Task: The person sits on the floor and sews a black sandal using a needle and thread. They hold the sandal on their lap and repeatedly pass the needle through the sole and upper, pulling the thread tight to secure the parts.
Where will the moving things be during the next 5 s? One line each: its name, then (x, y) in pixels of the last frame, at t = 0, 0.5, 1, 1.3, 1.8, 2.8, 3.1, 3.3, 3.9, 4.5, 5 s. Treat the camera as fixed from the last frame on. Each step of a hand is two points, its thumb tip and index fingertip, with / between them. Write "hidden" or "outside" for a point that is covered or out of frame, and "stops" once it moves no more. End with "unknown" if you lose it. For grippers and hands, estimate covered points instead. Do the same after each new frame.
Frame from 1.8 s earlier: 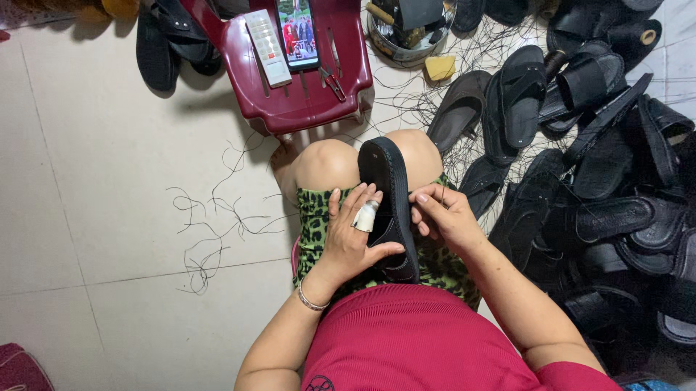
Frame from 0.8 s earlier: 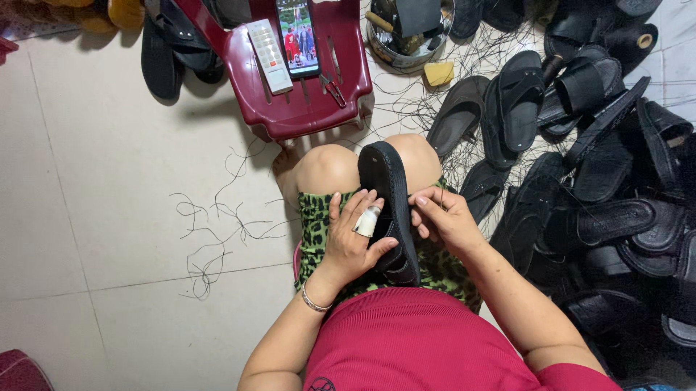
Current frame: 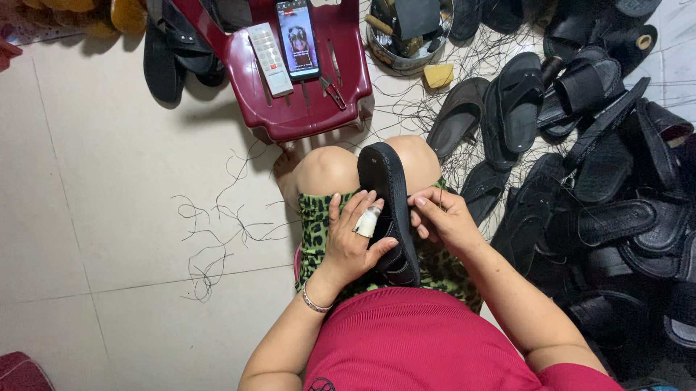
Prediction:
sewing awl needle: (439, 200) (440, 200) (439, 200) (439, 200) (441, 199) (441, 199) (441, 202) (450, 199) (435, 197) (436, 200) (418, 219)
right hand: (418, 199)/(410, 202) (418, 199)/(410, 201) (418, 199)/(409, 201) (418, 199)/(410, 201) (418, 199)/(410, 202) (418, 199)/(411, 200) (418, 200)/(411, 203) (432, 197)/(425, 191) (429, 210)/(424, 185) (434, 211)/(428, 189) (426, 227)/(410, 212)

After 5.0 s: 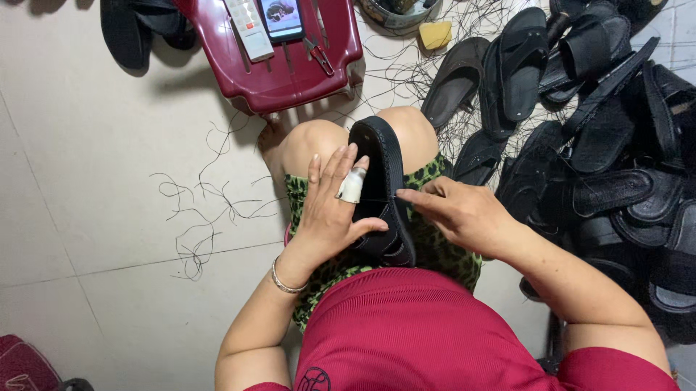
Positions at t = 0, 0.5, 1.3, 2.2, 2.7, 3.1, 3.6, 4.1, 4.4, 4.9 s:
sewing awl needle: (414, 201) (410, 198) (417, 193) (406, 196) (391, 194) (393, 194) (446, 192) (414, 217) (558, 129) (429, 205)
black sewing thread: (374, 200) (374, 200) (374, 200) (374, 196) (374, 194) (369, 191) (398, 194) (386, 204) (372, 201) (316, 160)
left hand: (390, 228)/(367, 159) (389, 228)/(372, 161) (388, 229)/(371, 162) (395, 222)/(377, 161) (371, 205)/(365, 203) (366, 191)/(368, 177) (371, 200)/(369, 196) (339, 183)/(349, 199) (341, 216)/(349, 203) (235, 146)/(282, 98)
right hand: (423, 210)/(406, 194) (423, 204)/(401, 193) (426, 204)/(411, 188) (430, 210)/(405, 194) (401, 199)/(398, 181) (402, 201)/(399, 180) (439, 202)/(428, 190) (409, 219)/(391, 211) (556, 102)/(552, 124) (421, 207)/(416, 203)

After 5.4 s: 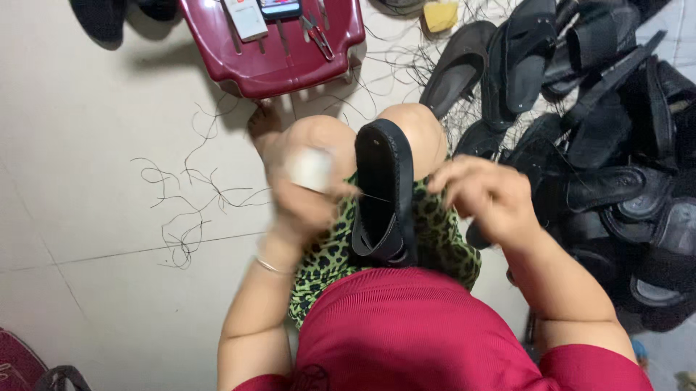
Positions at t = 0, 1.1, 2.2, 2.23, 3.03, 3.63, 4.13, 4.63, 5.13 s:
sewing awl needle: hidden (423, 200) (400, 198) (400, 198) (454, 203) (426, 231) (437, 214) (448, 196) (447, 192)
black sewing thread: (377, 199) (385, 200) (376, 222) (375, 214) (403, 201) (398, 206) (375, 193) (395, 219) (396, 197)
left hand: (315, 170)/(330, 167) (397, 222)/(390, 151) (373, 258)/(363, 259) (371, 256)/(364, 255) (342, 176)/(336, 164) (339, 190)/(345, 203) (173, 174)/(179, 173) (390, 260)/(359, 262) (380, 186)/(349, 209)
right hand: (458, 182)/(445, 208) (449, 216)/(414, 197) (413, 205)/(409, 181) (413, 205)/(409, 181) (451, 212)/(440, 198) (431, 231)/(409, 232) (676, 96)/(659, 96) (424, 196)/(421, 170) (454, 159)/(441, 192)

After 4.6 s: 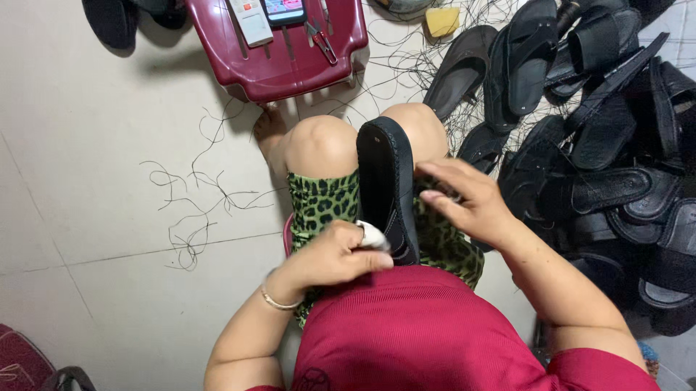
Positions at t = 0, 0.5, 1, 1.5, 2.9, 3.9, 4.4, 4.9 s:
sewing awl needle: (448, 193) (447, 188) (494, 141) (410, 193) (387, 186) (392, 183) (440, 180) (435, 185)
black sewing thread: (396, 215) (398, 195) (265, 191) (366, 204) (376, 184) (377, 183) (401, 186) (367, 190)
left hand: (391, 255)/(361, 257) (381, 184)/(351, 206) (226, 185)/(235, 187) (376, 203)/(333, 142) (370, 197)/(357, 199) (371, 195)/(369, 178) (379, 189)/(374, 183) (251, 160)/(251, 171)
right hand: (425, 193)/(421, 168) (453, 156)/(441, 189) (465, 172)/(465, 127) (433, 203)/(412, 191) (398, 188)/(409, 187) (411, 191)/(398, 169) (437, 177)/(427, 193) (438, 191)/(424, 171)

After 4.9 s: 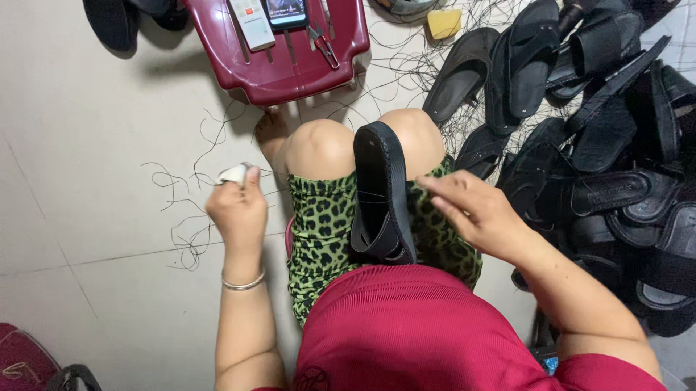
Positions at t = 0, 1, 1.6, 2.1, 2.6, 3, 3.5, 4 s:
sewing awl needle: (435, 192) (397, 196) (484, 195) (444, 221) (690, 95) (430, 202) (433, 191) (410, 195)
black sewing thread: (368, 195) (387, 206) (401, 197) (398, 204) (380, 214) (307, 163) (305, 173) (372, 195)
left hand: (252, 167)/(253, 177) (385, 228)/(383, 219) (365, 190)/(365, 183) (358, 179)/(349, 193) (335, 235)/(314, 245) (215, 150)/(231, 123) (406, 198)/(372, 156) (254, 171)/(222, 166)
right hand: (438, 199)/(424, 179) (412, 200)/(405, 188) (471, 213)/(454, 182) (426, 225)/(413, 232) (667, 77)/(684, 65) (425, 208)/(418, 204) (431, 194)/(424, 198) (433, 205)/(416, 192)

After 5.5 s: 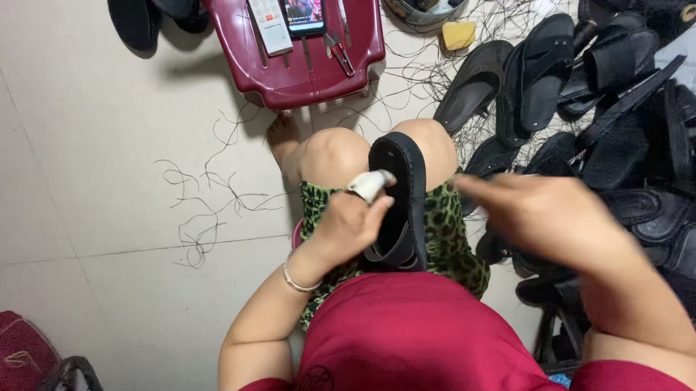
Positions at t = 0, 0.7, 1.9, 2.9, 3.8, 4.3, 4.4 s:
sewing awl needle: (470, 197) (408, 222) (448, 188) (432, 194) (443, 196) (461, 217) (436, 224)
black sewing thread: (418, 197) (394, 216) (399, 195) (400, 191) (414, 199) (411, 201) (411, 204)
left hand: (388, 199)/(391, 180) (383, 213)/(395, 183) (360, 174)/(360, 156) (416, 212)/(402, 137) (398, 197)/(401, 188) (374, 185)/(364, 196) (376, 193)/(384, 183)
right hand: (487, 214)/(453, 182) (409, 219)/(399, 208) (459, 181)/(447, 202) (453, 207)/(429, 194) (464, 202)/(443, 178) (444, 226)/(441, 234) (431, 227)/(409, 220)

